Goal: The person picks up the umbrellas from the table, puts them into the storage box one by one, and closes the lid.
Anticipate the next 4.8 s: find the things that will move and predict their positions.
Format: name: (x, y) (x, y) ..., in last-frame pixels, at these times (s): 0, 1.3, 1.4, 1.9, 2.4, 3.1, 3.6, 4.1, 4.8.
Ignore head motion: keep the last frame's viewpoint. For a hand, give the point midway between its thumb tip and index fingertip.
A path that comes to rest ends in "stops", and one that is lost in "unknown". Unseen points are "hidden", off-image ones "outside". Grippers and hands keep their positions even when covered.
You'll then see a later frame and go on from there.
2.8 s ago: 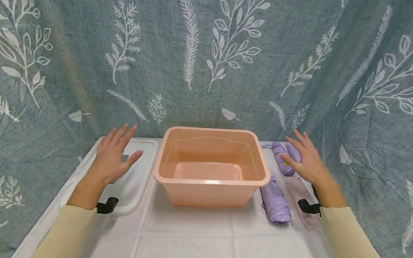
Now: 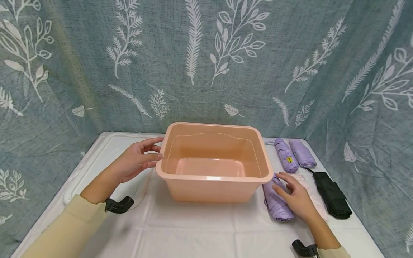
right hand: (264, 178) (262, 185) (262, 185) (263, 186) (262, 187) (260, 187) (259, 187) (257, 188) (263, 185)

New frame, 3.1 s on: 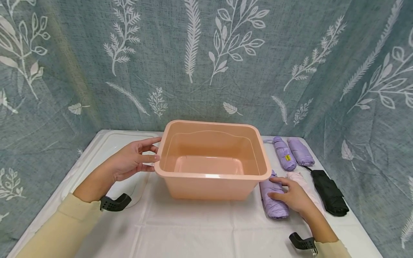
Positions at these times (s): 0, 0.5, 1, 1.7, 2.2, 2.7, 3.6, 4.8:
large lavender folded umbrella: (273, 196) (272, 197) (270, 197) (274, 196) (281, 187) (287, 175) (290, 157) (263, 138)
right hand: (259, 185) (257, 185) (256, 186) (261, 183) (267, 174) (274, 165) (280, 149) (253, 132)

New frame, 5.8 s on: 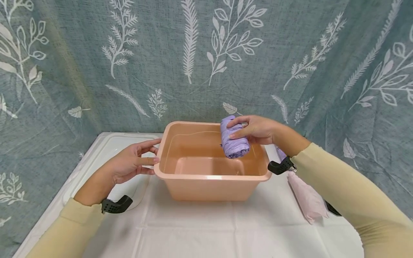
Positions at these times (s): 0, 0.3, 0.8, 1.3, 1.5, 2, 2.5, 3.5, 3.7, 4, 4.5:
large lavender folded umbrella: (234, 137) (225, 139) (216, 144) (207, 151) (204, 154) (194, 159) (189, 163) (186, 166) stops
right hand: (220, 133) (212, 136) (202, 140) (194, 147) (191, 152) (180, 158) (176, 165) (174, 170) (175, 170) (178, 170) (173, 169)

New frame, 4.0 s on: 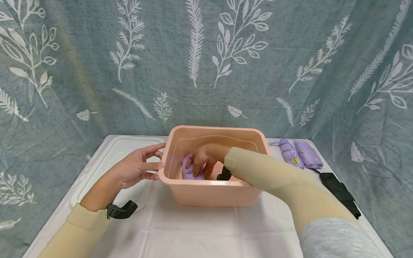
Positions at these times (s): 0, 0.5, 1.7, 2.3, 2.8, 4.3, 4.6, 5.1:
pale pink folded umbrella: (321, 211) (321, 211) (321, 211) (321, 211) (321, 211) (315, 201) (314, 201) (311, 200)
right hand: (183, 172) (178, 171) (186, 157) (201, 147) (230, 142) (295, 184) (297, 188) (292, 189)

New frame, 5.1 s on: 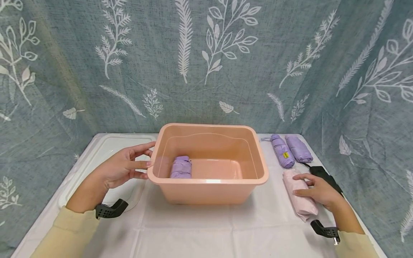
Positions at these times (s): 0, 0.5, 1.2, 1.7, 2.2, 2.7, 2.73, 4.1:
pale pink folded umbrella: (299, 194) (297, 194) (290, 177) (285, 167) (278, 159) (265, 151) (265, 151) (221, 137)
right hand: (283, 184) (282, 185) (277, 168) (274, 158) (267, 152) (254, 146) (253, 146) (211, 132)

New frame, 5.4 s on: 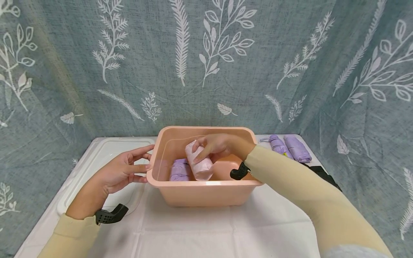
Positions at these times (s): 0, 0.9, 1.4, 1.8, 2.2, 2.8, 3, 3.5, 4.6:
pale pink folded umbrella: (199, 160) (195, 167) (197, 171) stops
right hand: (186, 157) (183, 167) (185, 172) (186, 173) (187, 173) (185, 172) (186, 172) (187, 172) (181, 170)

